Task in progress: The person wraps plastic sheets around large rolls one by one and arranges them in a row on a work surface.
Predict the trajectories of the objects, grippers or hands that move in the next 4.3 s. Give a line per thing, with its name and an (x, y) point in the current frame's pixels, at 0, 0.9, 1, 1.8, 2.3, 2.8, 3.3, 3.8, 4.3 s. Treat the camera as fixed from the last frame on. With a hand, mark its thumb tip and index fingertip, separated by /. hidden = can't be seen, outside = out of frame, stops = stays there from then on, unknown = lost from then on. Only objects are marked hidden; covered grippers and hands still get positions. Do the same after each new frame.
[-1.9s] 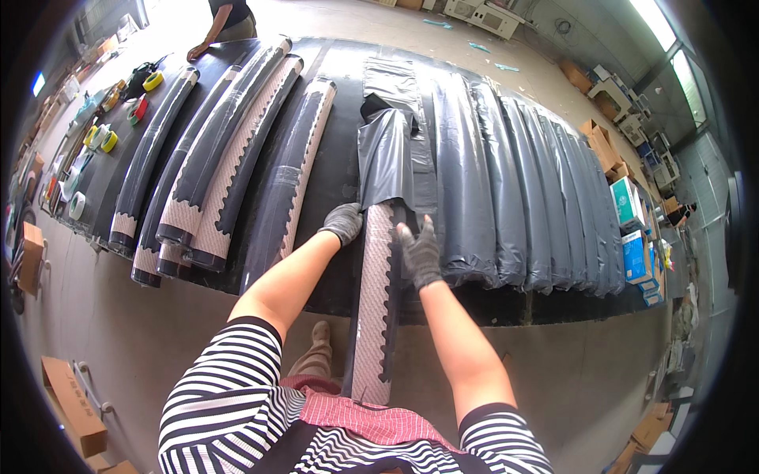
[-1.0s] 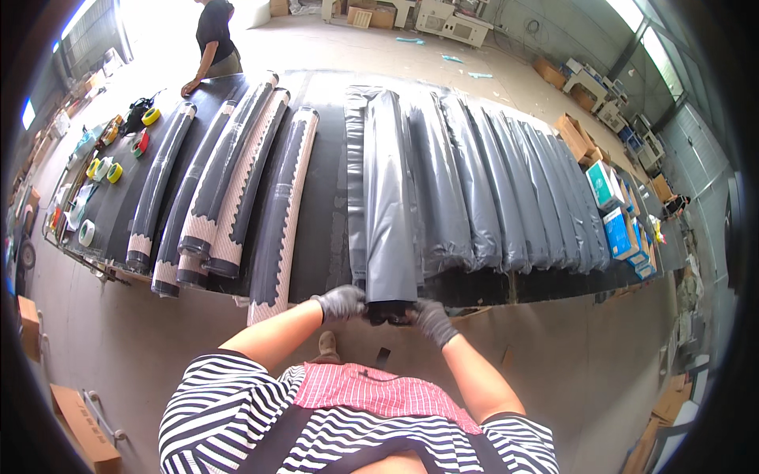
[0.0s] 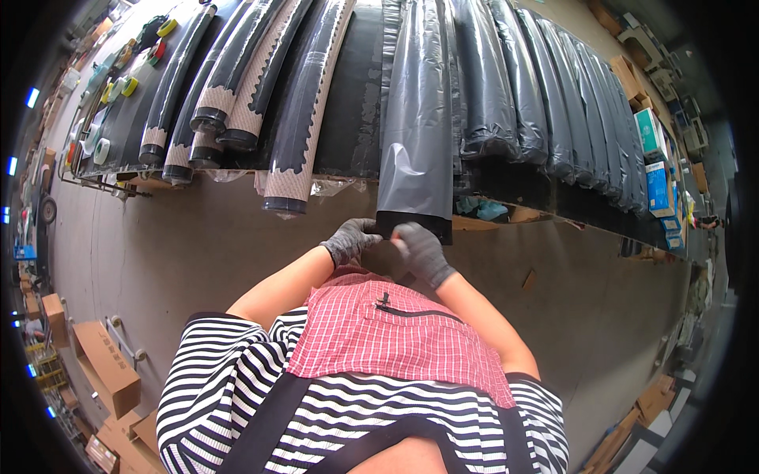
gray plastic sleeve: (419, 113) (416, 108) (416, 108) (414, 100) (418, 93) (460, 78) (478, 68) (434, 63) (440, 62)
gray plastic sleeve: hidden hidden hidden hidden hidden (412, 56) (412, 56) (367, 48) (361, 53)
stack of flat gray plastic sleeves: (390, 15) (390, 15) (390, 15) (390, 15) (390, 15) (390, 15) (390, 15) outside (324, 16)
left hand: (381, 239)/(384, 230) (385, 217)/(401, 213) (386, 216)/(400, 213) (390, 191)/(375, 172) (383, 181)/(380, 163) (433, 166)/(439, 170) (459, 129)/(468, 115) (395, 126)/(407, 112) (395, 154)/(405, 133)
right hand: (401, 240)/(402, 236) (447, 216)/(443, 212) (446, 215)/(443, 211) (446, 190)/(447, 199) (456, 183)/(463, 175) (485, 165)/(458, 163) (525, 143)/(489, 127) (424, 161)/(467, 141) (436, 143)/(466, 151)

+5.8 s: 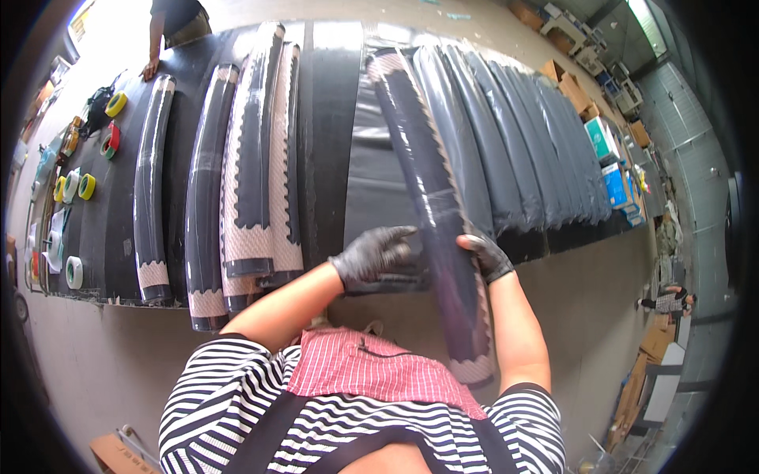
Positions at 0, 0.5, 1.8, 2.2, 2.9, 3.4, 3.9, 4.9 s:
black and pink patterned roll: (436, 207) (407, 271) (425, 328) (379, 229) (367, 268) hidden hidden hidden
gray plastic sleeve: (377, 172) (381, 130) (382, 151) (366, 118) (370, 147) (392, 170) (378, 208) (390, 215)
left hand: (406, 255)/(411, 232) (370, 247)/(375, 239) (373, 254)/(373, 247) (352, 196)/(348, 193) (341, 231)/(342, 232) (364, 293)/(364, 292) (357, 328)/(358, 322) (355, 309)/(379, 300)
right hand: (462, 240)/(439, 220) (447, 357)/(424, 326) (461, 374)/(436, 357) (389, 210)/(377, 219) (393, 234)/(391, 232) (417, 286)/(414, 281) (402, 338)/(403, 335) (439, 334)/(442, 319)

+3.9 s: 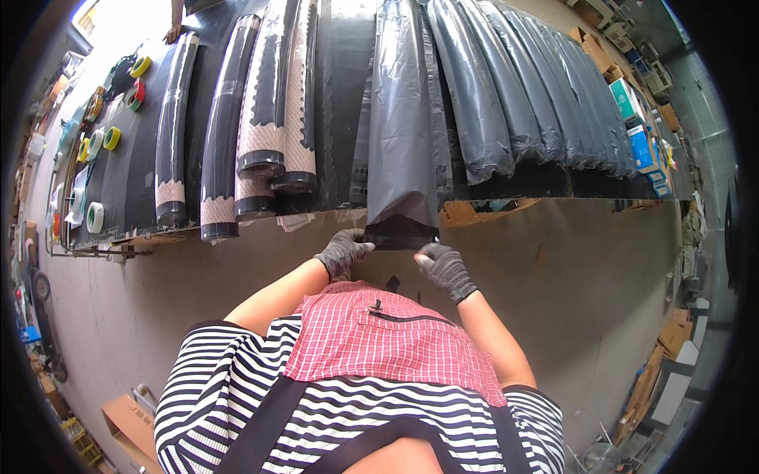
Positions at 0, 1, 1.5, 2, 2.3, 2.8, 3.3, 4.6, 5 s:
gray plastic sleeve: (401, 118) (407, 122) (406, 121) (403, 116) (408, 107) (410, 86) (447, 82) (432, 72) (444, 77)
gray plastic sleeve: hidden hidden hidden hidden hidden hidden (396, 81) (370, 72) (369, 71)
stack of flat gray plastic sleeves: (439, 124) (439, 124) (439, 124) (439, 124) (439, 124) (439, 124) (439, 124) (369, 60) (370, 59)
left hand: (374, 246)/(375, 242) (372, 219)/(398, 210) (386, 213)/(397, 203) (374, 182)/(372, 183) (380, 185)/(371, 168) (407, 172)/(389, 148) (425, 128)/(431, 119) (379, 96)/(378, 76) (352, 109)/(343, 92)
right hand: (419, 259)/(421, 258) (459, 267)/(464, 249) (442, 213)/(439, 207) (442, 189)/(441, 192) (433, 188)/(437, 189) (402, 169)/(438, 156) (478, 139)/(475, 135) (414, 93)/(428, 77) (398, 58)/(416, 51)

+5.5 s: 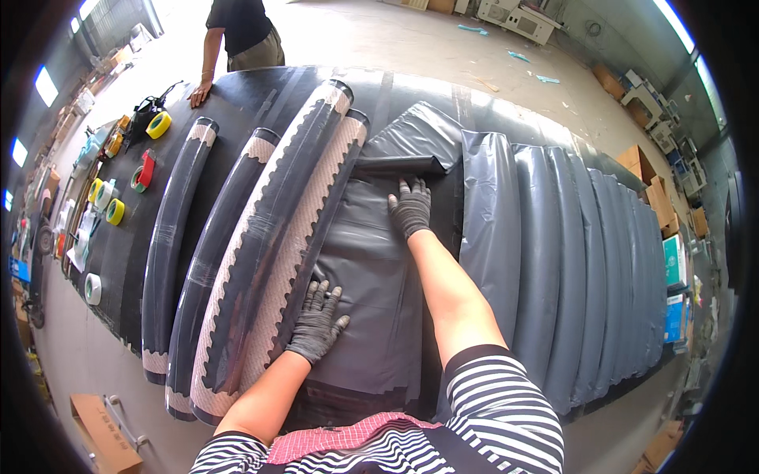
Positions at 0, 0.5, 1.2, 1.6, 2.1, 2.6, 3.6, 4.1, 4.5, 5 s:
gray plastic sleeve: (489, 249) (489, 249) (489, 249) (504, 288) (507, 313) stops
black and pink patterned roll: (263, 237) (263, 237) (263, 237) (263, 237) (239, 275) (262, 321) (449, 418) (372, 443) (367, 470) outside
gray plastic sleeve: (377, 249) (367, 249) (363, 243) (367, 249) (367, 249) (367, 249) (371, 258) (371, 235) (360, 250) (358, 234)
stack of flat gray plastic sleeves: (377, 255) (364, 252) (372, 263) (368, 283) stops
left hand: (345, 319)/(337, 289) (351, 328)/(344, 298) (327, 306)/(323, 277) (341, 315)/(334, 285) (278, 344)/(257, 305) (251, 397)/(264, 358) (348, 387)/(352, 372) (353, 352)/(358, 347) (344, 363)/(346, 356) (338, 367)/(337, 360)
right hand: (391, 196)/(405, 178) (398, 174)/(411, 154) (414, 309)/(428, 279) (485, 389)/(515, 363) (386, 391)/(392, 366) (365, 398)/(375, 363) (441, 432)/(477, 407) outside outside outside

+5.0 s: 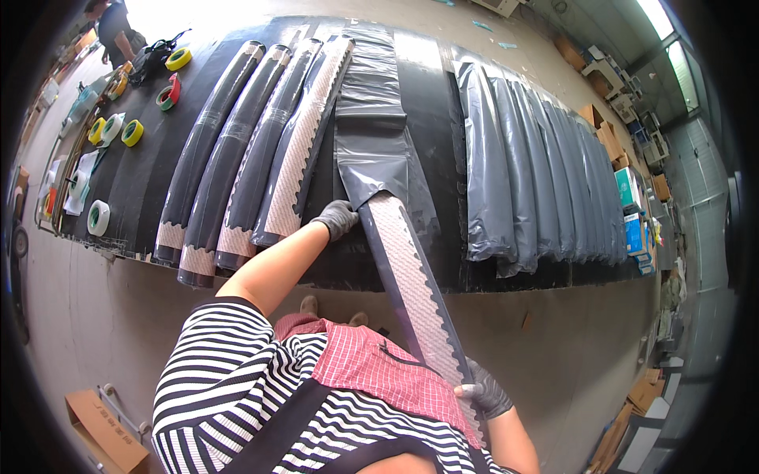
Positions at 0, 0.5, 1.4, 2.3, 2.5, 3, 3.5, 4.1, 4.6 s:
black and pink patterned roll: (415, 296) (421, 291) (367, 290) hidden hidden hidden hidden hidden hidden
gray plastic sleeve: (371, 118) (378, 133) (381, 155) (384, 178) (381, 196) (383, 204) (389, 207) (390, 203) (392, 192)
left hand: (363, 215)/(359, 214) (377, 251)/(382, 244) (346, 248)/(342, 247) (350, 292)/(351, 291) (347, 307)/(348, 305) (351, 319)/(355, 312) (347, 274)/(352, 259) (394, 271)/(412, 250) (380, 285)/(416, 248)
right hand: (459, 392)/(450, 355) (447, 350)/(439, 315) (397, 243)/(402, 245) (409, 281)/(410, 278) (406, 317)/(408, 317) (355, 306)/(354, 301) (422, 366)/(426, 365) (391, 320)/(389, 319) (409, 285)/(401, 284)

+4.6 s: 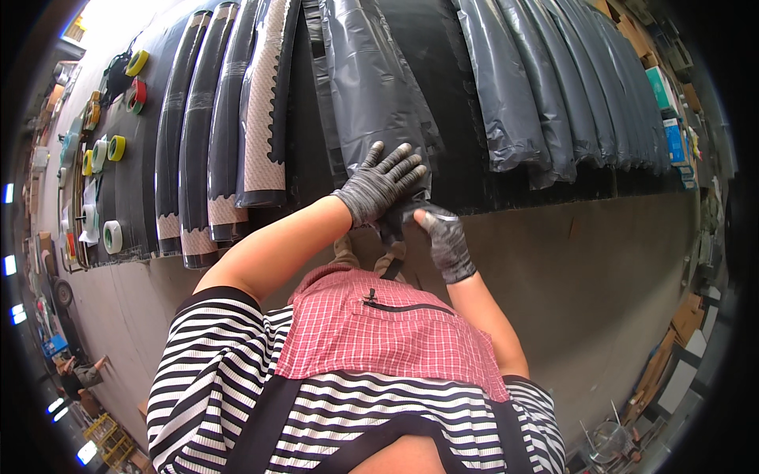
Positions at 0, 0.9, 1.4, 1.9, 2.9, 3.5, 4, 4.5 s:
gray plastic sleeve: (374, 107) (366, 92) (364, 82) (360, 76) (375, 73) (448, 49) stops
black and pink patterned roll: (264, 97) (264, 97) (264, 97) (264, 97) (264, 97) (264, 97) (283, 76) (374, 113)
left hand: (391, 216)/(423, 166) (370, 236)/(371, 218) (365, 196)/(359, 166) (350, 198)/(348, 193) (369, 90)/(360, 94) (451, 84)/(444, 81) (291, 113)/(253, 85) (384, 138)/(376, 107)
right hand: (420, 213)/(411, 212) (410, 180)/(404, 175) (402, 181)/(402, 162) (445, 208)/(437, 209) (385, 183)/(426, 148) (470, 158)/(505, 127) (410, 159)/(416, 131) (391, 104)/(392, 97)

